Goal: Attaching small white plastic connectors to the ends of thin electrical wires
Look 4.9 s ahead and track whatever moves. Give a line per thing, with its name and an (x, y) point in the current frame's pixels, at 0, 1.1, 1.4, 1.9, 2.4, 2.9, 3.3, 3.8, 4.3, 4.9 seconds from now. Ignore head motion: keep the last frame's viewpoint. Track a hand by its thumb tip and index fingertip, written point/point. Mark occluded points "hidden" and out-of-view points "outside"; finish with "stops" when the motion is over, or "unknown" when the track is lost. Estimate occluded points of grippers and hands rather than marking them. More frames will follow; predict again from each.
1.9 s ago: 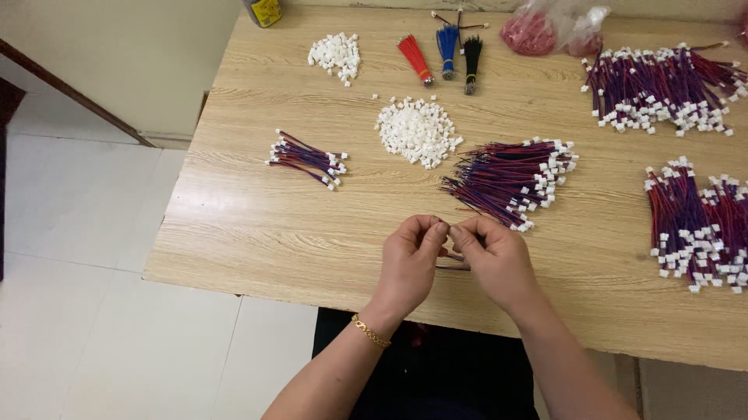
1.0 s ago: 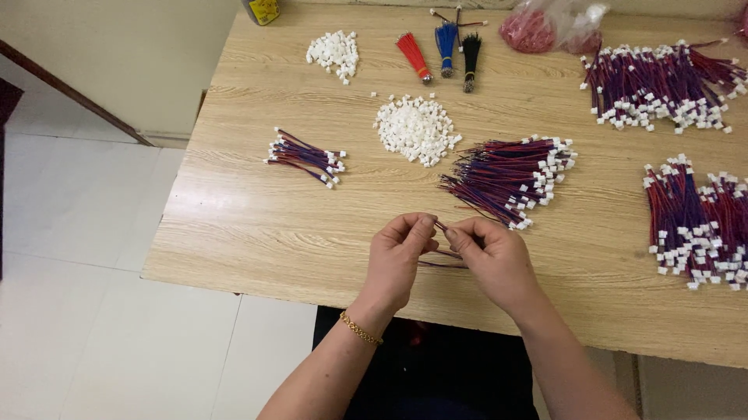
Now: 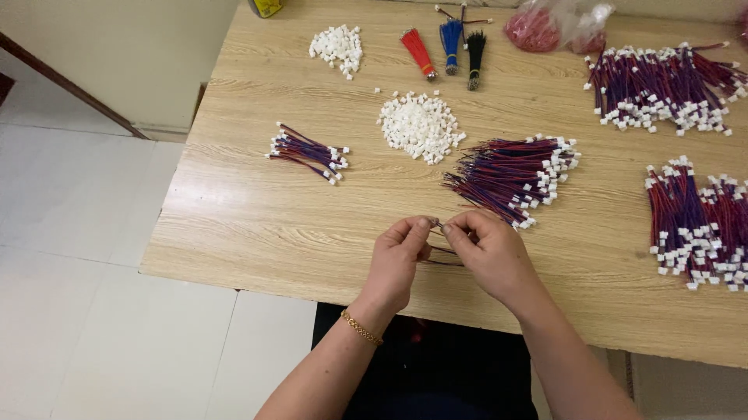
red, blue and black wire harness: (451, 231) (452, 236) (452, 235) (451, 235) (451, 235) (457, 220) (467, 203) (459, 208) (462, 226) (468, 239)
left hand: (425, 221)/(436, 223) (429, 223)/(433, 228) (426, 224)/(430, 227) (425, 224)/(431, 228) (425, 224)/(429, 228) (416, 200)/(419, 202) (420, 161)/(415, 154) (423, 158)/(419, 152) (395, 213)/(394, 207) (434, 234)/(434, 225)
right hand: (447, 229)/(446, 231) (447, 234)/(449, 235) (447, 235)/(449, 236) (445, 234)/(446, 237) (448, 233)/(447, 234) (452, 221)/(450, 223) (463, 206)/(462, 206) (456, 209)/(453, 210) (459, 228)/(456, 230) (464, 241)/(461, 242)

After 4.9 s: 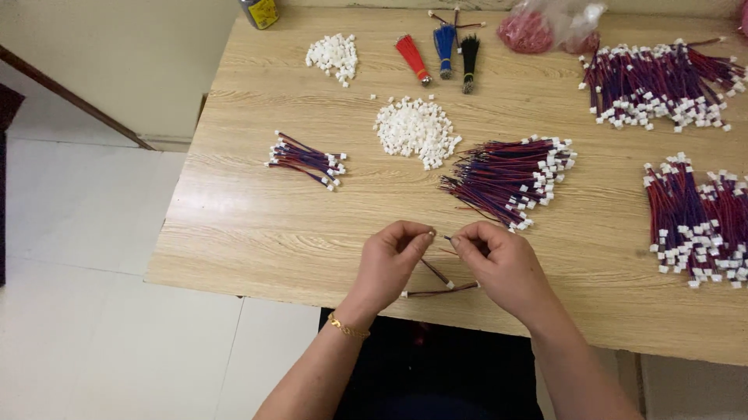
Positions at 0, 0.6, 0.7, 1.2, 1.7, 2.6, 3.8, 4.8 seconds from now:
red, blue and black wire harness: (462, 241) (448, 247) (447, 248) (448, 248) (451, 247) stops
small white plastic connector: (432, 232) (428, 242) (427, 243) (429, 244) (432, 245) stops

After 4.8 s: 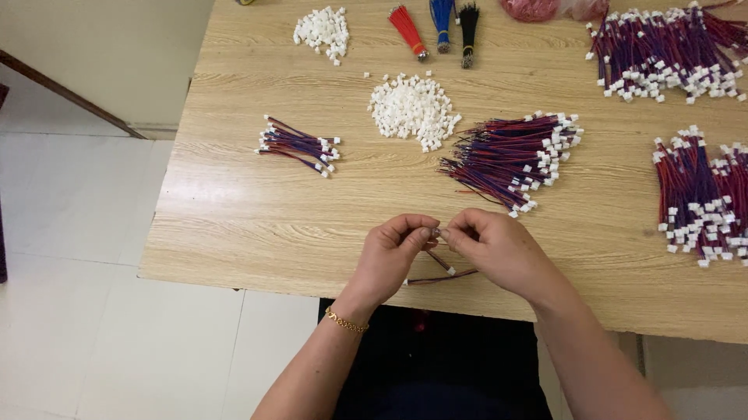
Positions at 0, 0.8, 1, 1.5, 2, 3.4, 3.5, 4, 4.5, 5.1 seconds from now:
right hand: (447, 235)/(447, 239) (446, 234)/(445, 234) (446, 234)/(446, 234) (440, 234)/(436, 228) (440, 226)/(438, 223) (442, 231)/(447, 228) (440, 230)/(444, 217) (442, 231)/(441, 237) (443, 225)/(440, 228) (442, 228)/(441, 229)

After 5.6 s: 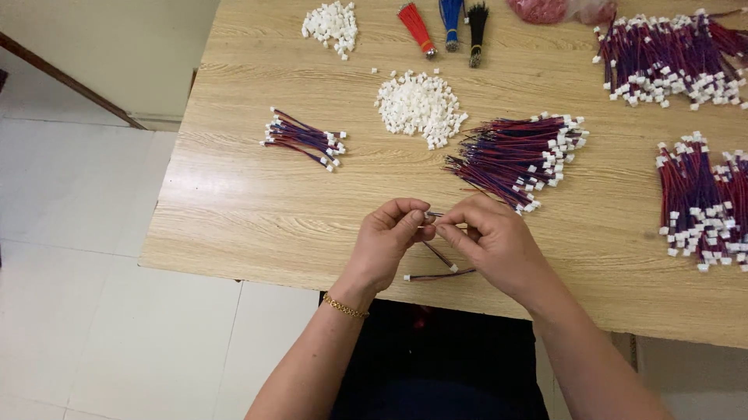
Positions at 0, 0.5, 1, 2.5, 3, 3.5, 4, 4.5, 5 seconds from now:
red, blue and black wire harness: (453, 220) (455, 220) (457, 221) (446, 217) (439, 230) (447, 234) stops
red, blue and black wire harness: hidden hidden hidden hidden (494, 195) (498, 185) (449, 220) (466, 209) (467, 201)
wire harness with two white connectors: (442, 275) (442, 275) (442, 275) (413, 248) (415, 258) (427, 265) stops
left hand: (420, 213)/(426, 207) (421, 218)/(427, 211) (425, 219)/(430, 213) (408, 230)/(412, 228) (403, 239)/(410, 232) (438, 206)/(437, 174) (463, 218)/(470, 216) (449, 212)/(454, 214) (426, 208)/(430, 212)
right hand: (443, 227)/(439, 224) (448, 222)/(453, 227) (445, 222)/(450, 227) (422, 261)/(435, 256) (507, 211)/(522, 205) (525, 194)/(541, 177) (483, 223)/(487, 199) (492, 208)/(502, 180) (514, 192)/(516, 174)

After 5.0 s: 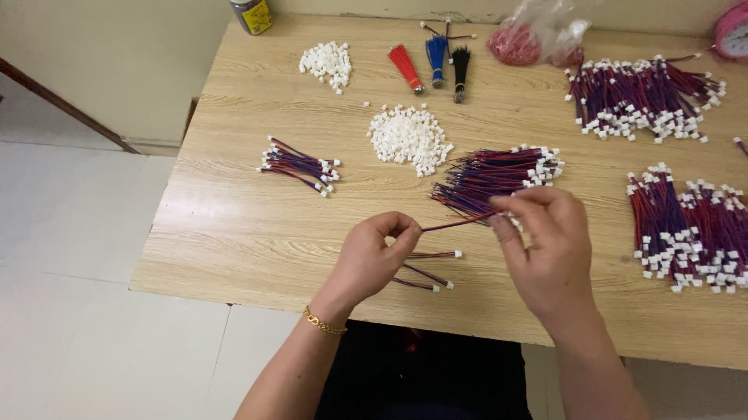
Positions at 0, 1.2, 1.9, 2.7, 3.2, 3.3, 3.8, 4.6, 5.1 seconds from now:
red, blue and black wire harness: (453, 224) (445, 235) (448, 233) (447, 237) (447, 238) (447, 238) (449, 237) (446, 235) (434, 233)
left hand: (415, 231)/(419, 235) (430, 230)/(430, 231) (432, 226)/(433, 227) (426, 229)/(424, 232) (424, 230)/(423, 233) (423, 231)/(424, 235) (422, 227)/(429, 227) (422, 228)/(425, 230) (411, 226)/(415, 229)
right hand: (496, 216)/(498, 200) (445, 234)/(442, 244) (446, 232)/(446, 238) (442, 234)/(443, 244) (442, 238)/(438, 246) (443, 236)/(440, 245) (446, 237)/(444, 246) (442, 234)/(439, 234) (426, 230)/(425, 229)

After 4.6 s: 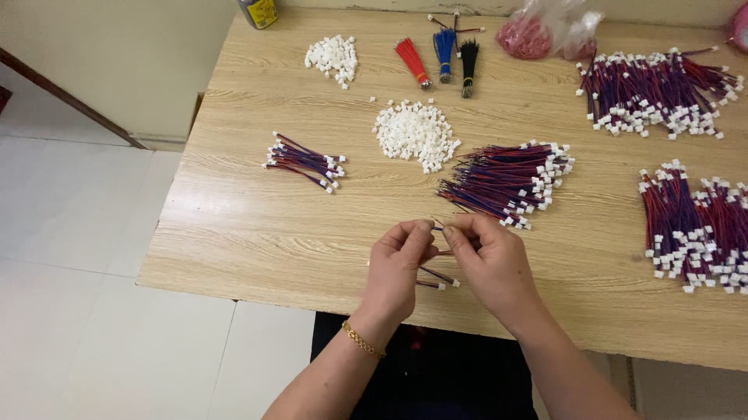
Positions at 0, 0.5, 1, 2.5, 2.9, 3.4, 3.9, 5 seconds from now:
red, blue and black wire harness: (452, 232) (439, 230) (459, 207) (472, 211) (454, 227) (453, 239) (450, 247) (452, 245)
small white plastic connector: hidden hidden hidden hidden (426, 223) (426, 235) (428, 240) (436, 245)
left hand: (428, 225)/(431, 227) (416, 223)/(420, 226) (428, 174)/(422, 169) (425, 168)/(417, 167) (429, 230)/(431, 214) (427, 243)/(427, 220) (420, 241)/(427, 228) (430, 243)/(434, 234)
right hand: (448, 231)/(445, 231) (432, 227)/(431, 226) (455, 208)/(455, 210) (465, 212)/(467, 216) (449, 225)/(450, 228) (447, 237)/(448, 240) (442, 246)/(443, 249) (443, 245)/(444, 246)

